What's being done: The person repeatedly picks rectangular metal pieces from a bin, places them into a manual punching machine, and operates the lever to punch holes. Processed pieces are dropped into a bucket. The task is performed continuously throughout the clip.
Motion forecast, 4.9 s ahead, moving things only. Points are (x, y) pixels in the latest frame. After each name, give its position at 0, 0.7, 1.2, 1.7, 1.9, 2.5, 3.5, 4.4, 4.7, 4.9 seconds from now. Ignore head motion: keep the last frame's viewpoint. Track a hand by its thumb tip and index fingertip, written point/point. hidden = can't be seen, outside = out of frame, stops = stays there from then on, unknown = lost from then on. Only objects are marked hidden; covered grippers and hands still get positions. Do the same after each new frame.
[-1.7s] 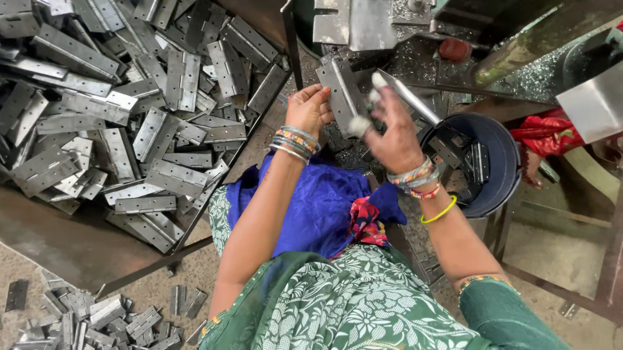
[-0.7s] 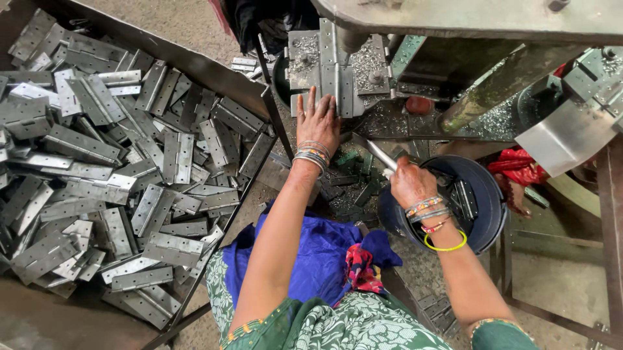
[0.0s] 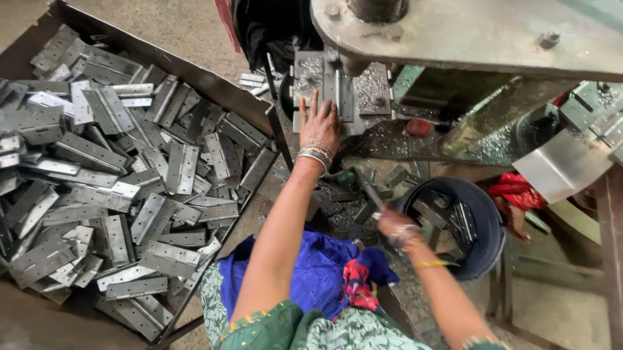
steel machine lever handle: (373, 195) (371, 192) (368, 191) (381, 182) (388, 187) (388, 187) (370, 196) (367, 191) (380, 178) (373, 180)
steel hinge with holes: (337, 91) (339, 82) (338, 73) (354, 130) (357, 137) (338, 116) (337, 108) (339, 82) (339, 78) (337, 73)
left hand: (339, 120)/(333, 101) (342, 110)/(335, 89) (343, 93)/(332, 68) (358, 154)/(369, 141) (361, 144)/(359, 134) (324, 143)/(325, 132) (340, 133)/(332, 111) (343, 102)/(337, 79) (343, 95)/(337, 75) (338, 88)/(336, 66)
right hand: (375, 211)/(380, 209) (381, 215)/(384, 213) (376, 215)/(380, 210) (391, 199)/(402, 181) (393, 177)/(421, 143) (330, 140)/(334, 129) (376, 216)/(382, 211) (373, 214)/(380, 208) (395, 201)/(401, 195) (386, 202)/(393, 195)

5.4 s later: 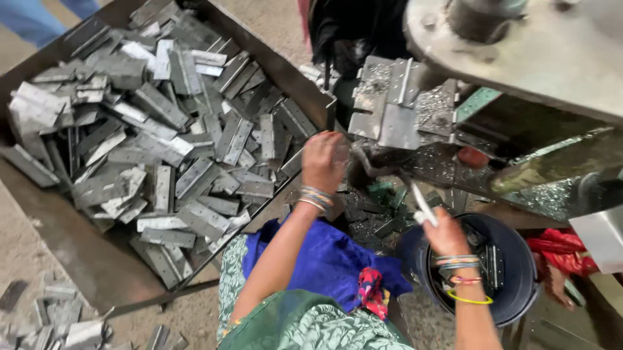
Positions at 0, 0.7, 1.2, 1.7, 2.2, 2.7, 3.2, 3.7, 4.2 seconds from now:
steel machine lever handle: (421, 202) (413, 186) (423, 201) (423, 201) (423, 201) (417, 198) (397, 213) (400, 212) (409, 206)
steel hinge with holes: (274, 136) (260, 134) (349, 154) (394, 131) (394, 134) (390, 128) (395, 121) (397, 105) (401, 95)
left hand: (341, 149)/(337, 135) (267, 130)/(258, 126) (344, 167)/(338, 153) (356, 184)/(358, 180) (363, 172)/(359, 165) (386, 157)/(386, 132) (389, 148)/(388, 123) (393, 129)/(391, 108) (399, 118)/(400, 95)
right hand: (422, 220)/(430, 216) (420, 202)/(428, 201) (353, 184)/(358, 162) (398, 150)/(391, 138) (386, 161)/(384, 149) (426, 222)/(438, 217) (398, 236)/(407, 234) (402, 232)/(410, 228) (415, 227)/(423, 220)

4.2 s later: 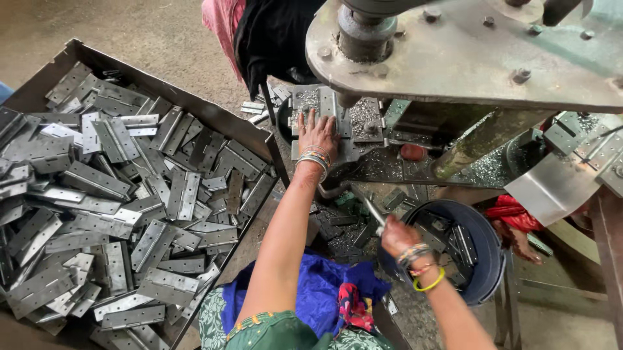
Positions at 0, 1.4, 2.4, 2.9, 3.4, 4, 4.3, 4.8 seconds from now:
steel hinge with holes: (334, 113) (339, 151) (334, 143) (333, 140) (331, 127) (335, 113) (334, 109) (333, 105)
left hand: (338, 133)/(332, 113) (347, 185)/(351, 159) (323, 172)/(315, 163) (336, 164)/(327, 146) (334, 149)/(326, 131) (334, 139)/(333, 117) (333, 129)/(330, 113) (331, 116)/(329, 106)
right hand: (383, 229)/(388, 220) (383, 220)/(390, 210) (338, 169)/(330, 161) (377, 237)/(384, 224) (388, 237)/(392, 226) (372, 238)/(377, 236) (390, 230)/(397, 221) (379, 229)/(387, 216)

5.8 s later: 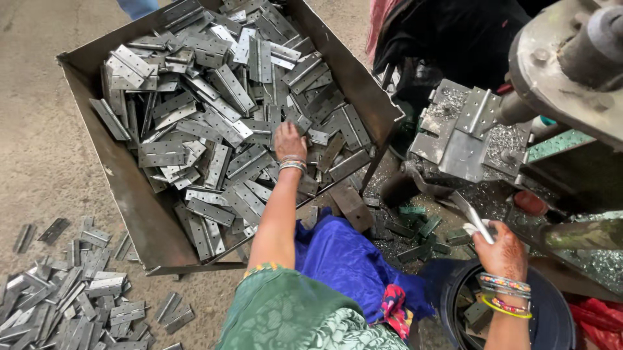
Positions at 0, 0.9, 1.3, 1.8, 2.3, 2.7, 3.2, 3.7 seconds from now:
steel machine lever handle: (470, 216) (480, 242) (480, 242) (473, 236) (462, 243) (460, 240) (461, 241) (463, 234)
steel hinge with holes: (293, 121) (377, 162) (454, 170) (453, 158) (455, 153) (456, 153) stops
left hand: (307, 135)/(291, 117) (368, 145)/(372, 148) (427, 178)/(428, 177) (449, 184)/(451, 160) (450, 177)/(453, 152) (451, 177)/(454, 152) (451, 177)/(454, 153) (445, 213)/(452, 184)
right hand: (473, 231)/(488, 222) (394, 217)/(397, 187) (444, 200)/(443, 182) (475, 261)/(494, 259) (464, 272)/(477, 272) (464, 271)/(479, 271) (460, 267)/(475, 266) (463, 257)/(473, 259)

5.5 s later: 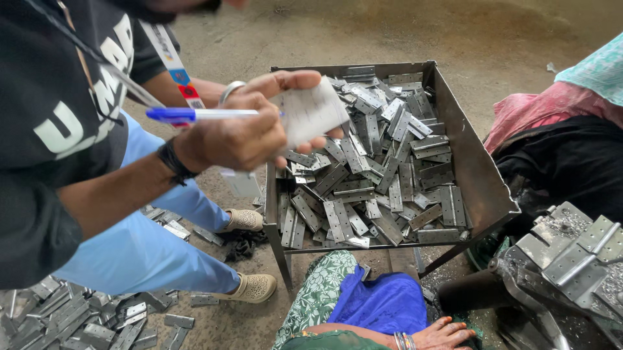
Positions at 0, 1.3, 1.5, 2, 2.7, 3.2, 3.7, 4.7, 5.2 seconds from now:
steel hinge with holes: (572, 270) (568, 274) (569, 273) (571, 270) (589, 260) (595, 255) (597, 251) outside (566, 278)
left hand: outside/(487, 348) (556, 292)/(560, 277) (556, 292)/(567, 276) (559, 288)/(564, 271) (578, 291)/(579, 264) (589, 286)/(586, 258) (592, 281)/(593, 252) (578, 308)/(581, 303) (527, 284)/(525, 276)
right hand: (545, 323)/(555, 321) outside outside outside outside outside outside outside (548, 303)/(549, 283)

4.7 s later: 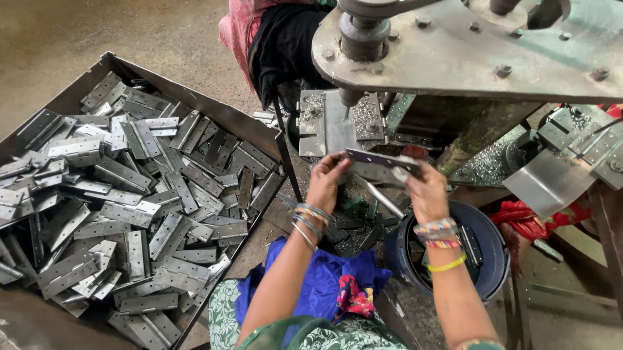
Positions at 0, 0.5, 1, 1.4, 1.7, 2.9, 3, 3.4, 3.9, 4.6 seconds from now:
steel machine lever handle: (385, 200) (380, 202) (377, 203) (370, 213) (377, 204) (380, 200) (379, 201) (373, 211) (379, 188) (378, 187)
steel hinge with holes: (382, 167) (338, 140) (339, 138) (339, 134) (337, 124) (339, 108) (338, 107) (339, 101) stops
steel hinge with holes: (201, 177) (201, 177) (201, 177) (201, 177) (201, 177) (201, 177) (201, 177) (202, 176) (202, 176) (197, 164)
left hand: (348, 161)/(348, 154) (325, 167)/(321, 162) (341, 158)/(334, 142) (342, 156)/(334, 139) (341, 143)/(333, 127) (346, 136)/(333, 119) (346, 132)/(333, 117) (346, 139)/(334, 121) (217, 178)/(200, 180) (211, 163)/(199, 167)
right hand: (399, 174)/(401, 158) (343, 167)/(331, 155) (391, 222)/(398, 218) (382, 235)/(387, 229) (389, 225)/(393, 224) (396, 220)/(402, 213) (394, 220)/(400, 214) (376, 231)/(381, 221) (388, 203)/(395, 198) (386, 202)/(396, 194)

